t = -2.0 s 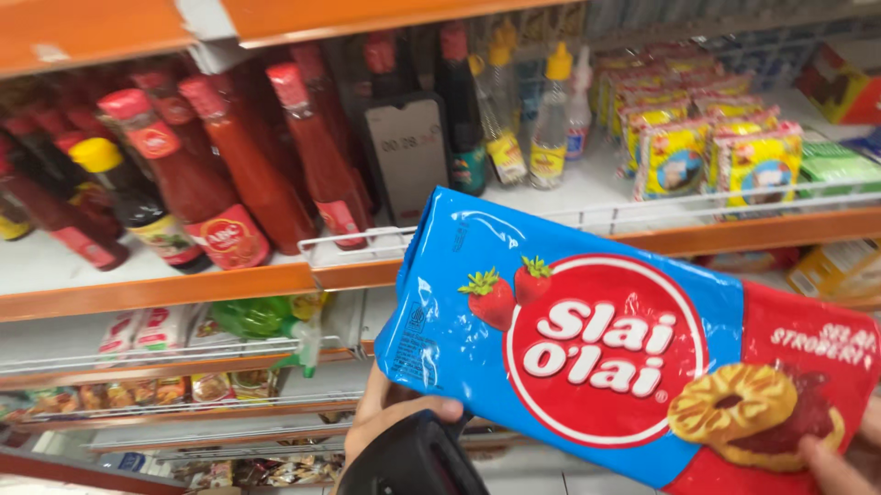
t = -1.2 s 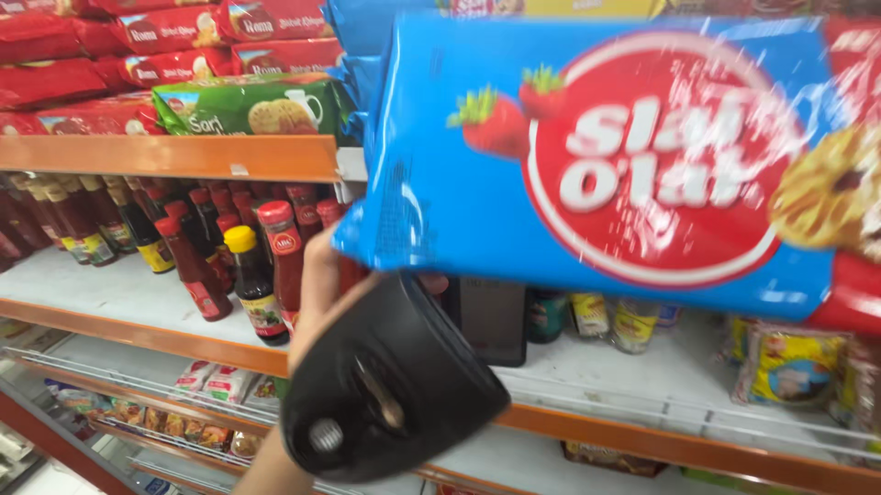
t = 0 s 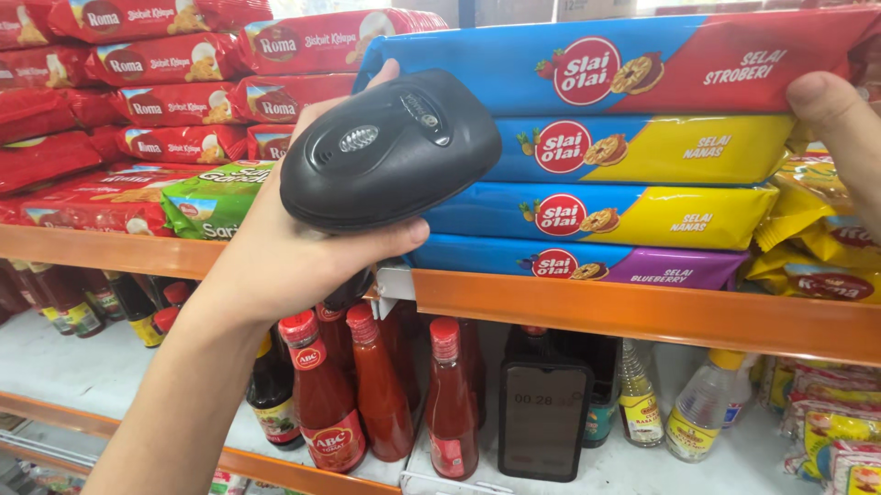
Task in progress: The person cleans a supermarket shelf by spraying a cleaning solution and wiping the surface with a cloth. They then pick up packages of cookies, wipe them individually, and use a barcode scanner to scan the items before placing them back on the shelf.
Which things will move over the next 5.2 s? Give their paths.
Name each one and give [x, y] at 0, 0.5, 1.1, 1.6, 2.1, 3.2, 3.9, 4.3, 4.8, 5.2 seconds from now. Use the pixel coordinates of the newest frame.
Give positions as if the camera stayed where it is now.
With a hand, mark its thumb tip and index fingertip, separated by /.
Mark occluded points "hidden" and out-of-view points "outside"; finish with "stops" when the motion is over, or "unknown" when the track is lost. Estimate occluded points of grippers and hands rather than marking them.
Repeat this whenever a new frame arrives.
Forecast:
black barcode scanner: [390, 151] [399, 164] [380, 228] [390, 229] [421, 431] outside outside outside outside outside
blue and red Slai O'lai strawberry cookie pack: [619, 66] [621, 71] [596, 92] [596, 92] hidden hidden hidden hidden hidden hidden
left hand: [424, 241]/[398, 98] [422, 251]/[397, 104] [415, 298]/[410, 257] [426, 300]/[418, 249] outside/[432, 393] outside outside outside outside outside
right hand: [793, 89]/[773, 77] [817, 88]/[777, 98] [751, 222]/[759, 211] [751, 213]/[765, 197] [756, 375]/[797, 322] outside unknown

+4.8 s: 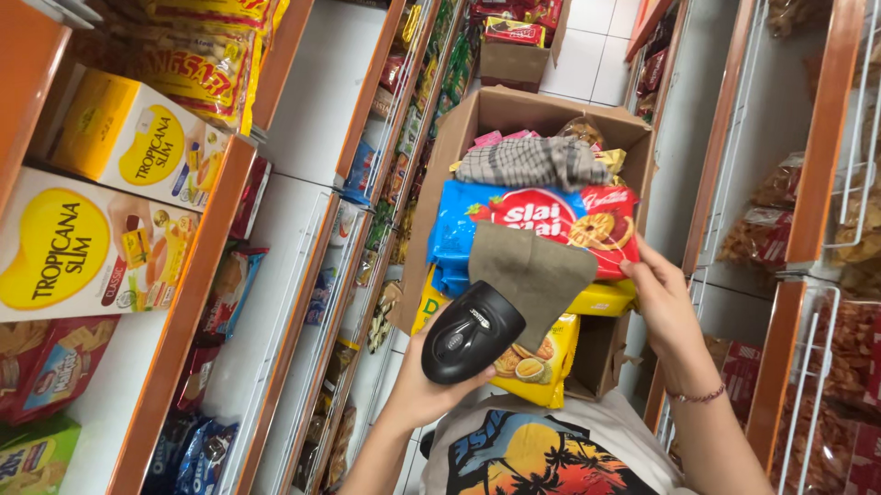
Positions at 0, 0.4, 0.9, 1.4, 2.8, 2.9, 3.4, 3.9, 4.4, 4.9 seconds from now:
black barcode scanner: [471, 331] [451, 321] [456, 268] [478, 279] outside outside outside outside outside outside
blue and red Slai O'lai strawberry cookie pack: [537, 227] [596, 208] [732, 234] [726, 247] outside outside outside outside outside outside
olive-grey cloth: [531, 275] [531, 275] [529, 274] [475, 220] [335, 479] [335, 479] hidden hidden hidden hidden
left hand: [493, 373]/[479, 322] [475, 356]/[463, 326] [480, 313]/[467, 274] [498, 336]/[496, 261] outside outside outside outside outside outside
right hand: [624, 261]/[621, 228] [671, 259]/[696, 209] [874, 292]/[858, 252] outside/[863, 231] [374, 491]/[316, 449] outside/[304, 476] outside outside outside outside

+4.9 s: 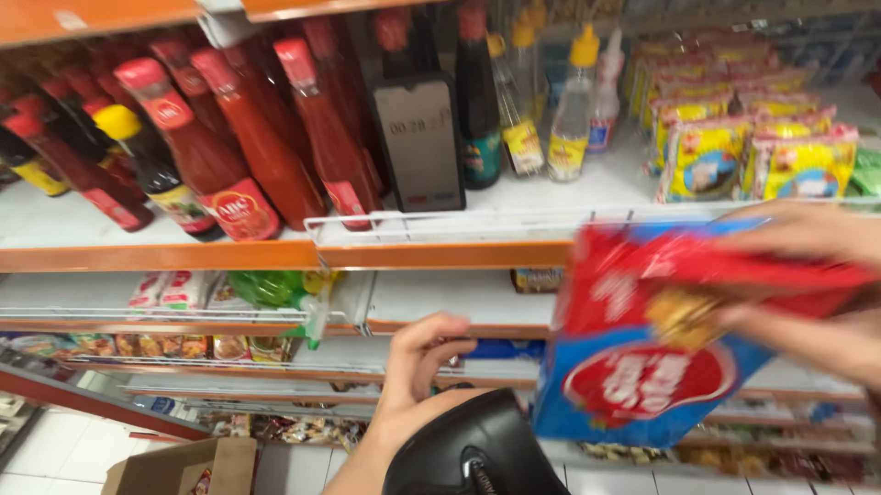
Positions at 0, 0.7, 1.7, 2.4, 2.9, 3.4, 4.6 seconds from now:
black barcode scanner: [471, 451] [552, 356] outside outside outside [403, 207] outside
blue and red Slai O'lai strawberry cookie pack: [674, 330] [634, 83] outside outside outside hidden hidden
left hand: [485, 421]/[493, 394] [528, 281]/[525, 260] outside outside outside [431, 246]/[414, 185] outside
right hand: [734, 305]/[729, 239] [696, 130]/[702, 99] outside outside outside [630, 72]/[689, 0] outside

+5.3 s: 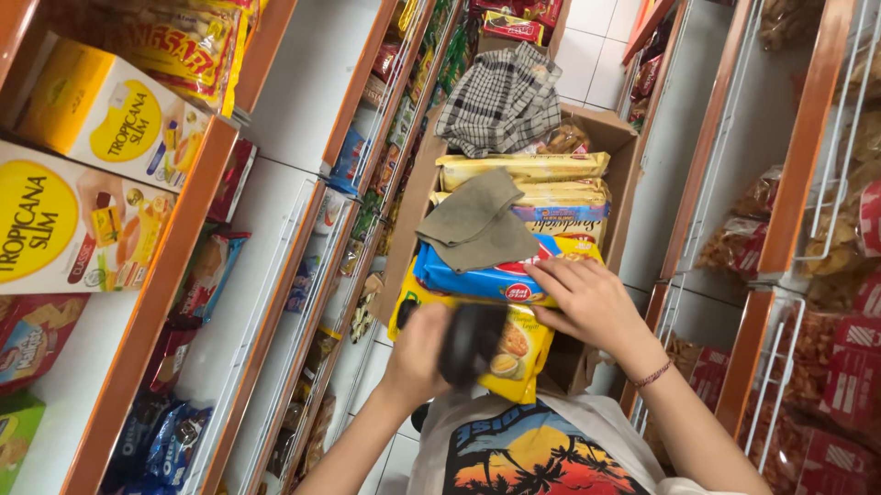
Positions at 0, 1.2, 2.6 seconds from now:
black barcode scanner: [468, 341] [484, 319] [484, 319]
blue and yellow Slai O'lai cookie pack: [502, 275] [535, 258] [582, 188]
olive-grey cloth: [479, 223] [479, 223] [570, 231]
left hand: [481, 354]/[451, 305] [449, 232]/[453, 217] [624, 348]/[670, 291]
right hand: [533, 309]/[530, 263] [583, 293]/[596, 254] [632, 248]/[601, 202]

